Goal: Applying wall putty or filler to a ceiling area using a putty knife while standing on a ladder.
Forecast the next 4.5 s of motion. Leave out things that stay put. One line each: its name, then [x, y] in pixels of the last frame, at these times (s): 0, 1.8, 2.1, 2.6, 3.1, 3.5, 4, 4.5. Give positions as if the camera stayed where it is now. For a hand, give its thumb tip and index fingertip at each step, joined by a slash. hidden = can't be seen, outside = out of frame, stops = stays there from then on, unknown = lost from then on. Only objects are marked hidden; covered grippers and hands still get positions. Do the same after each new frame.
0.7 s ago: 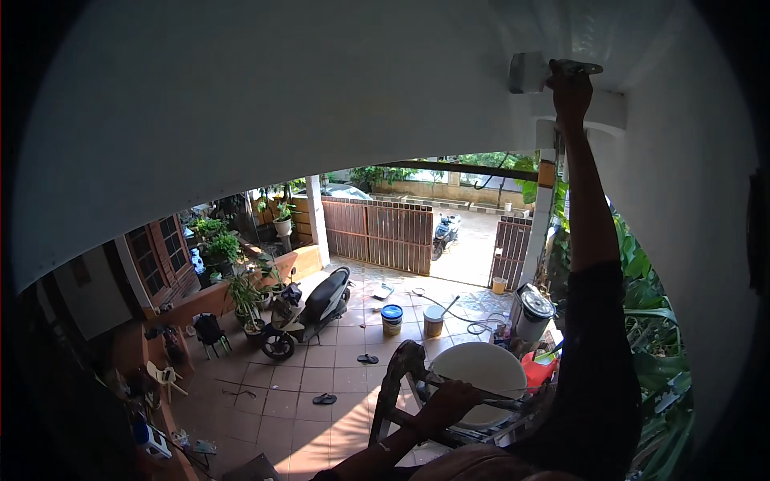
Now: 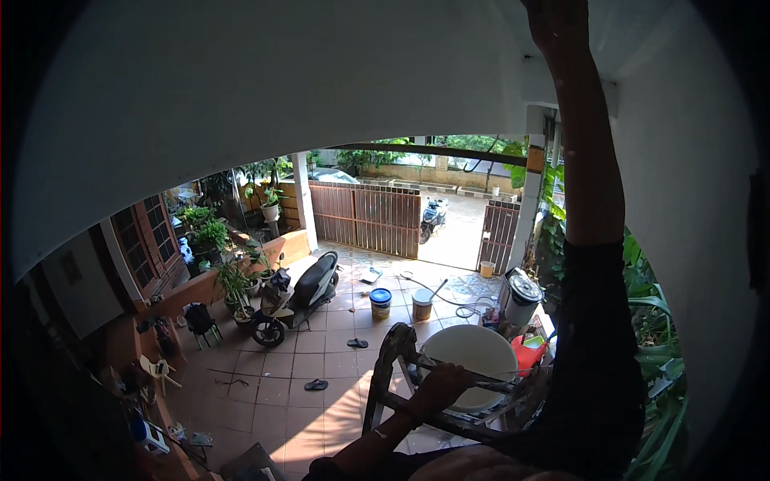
wide paint-stained brush: hidden [561, 120] [530, 99] [501, 79] [521, 107] [563, 122] [539, 111] [541, 101]
right hand: outside [557, 117]/[561, 119] [531, 91]/[541, 91] [538, 89]/[524, 73] [540, 117]/[536, 114] [564, 121]/[574, 121] [535, 104]/[548, 108] [546, 96]/[552, 94]

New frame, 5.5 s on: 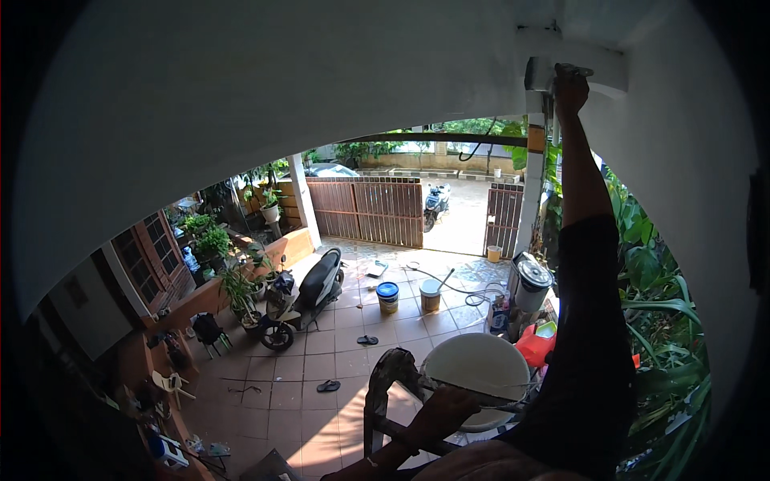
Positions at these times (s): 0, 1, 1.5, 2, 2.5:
wide paint-stained brush: [552, 73] [555, 14] [528, 14] outside [528, 35]
right hand: [556, 65]/[559, 69] [549, 19]/[552, 7] [525, 6]/[541, 13] outside [526, 29]/[535, 26]

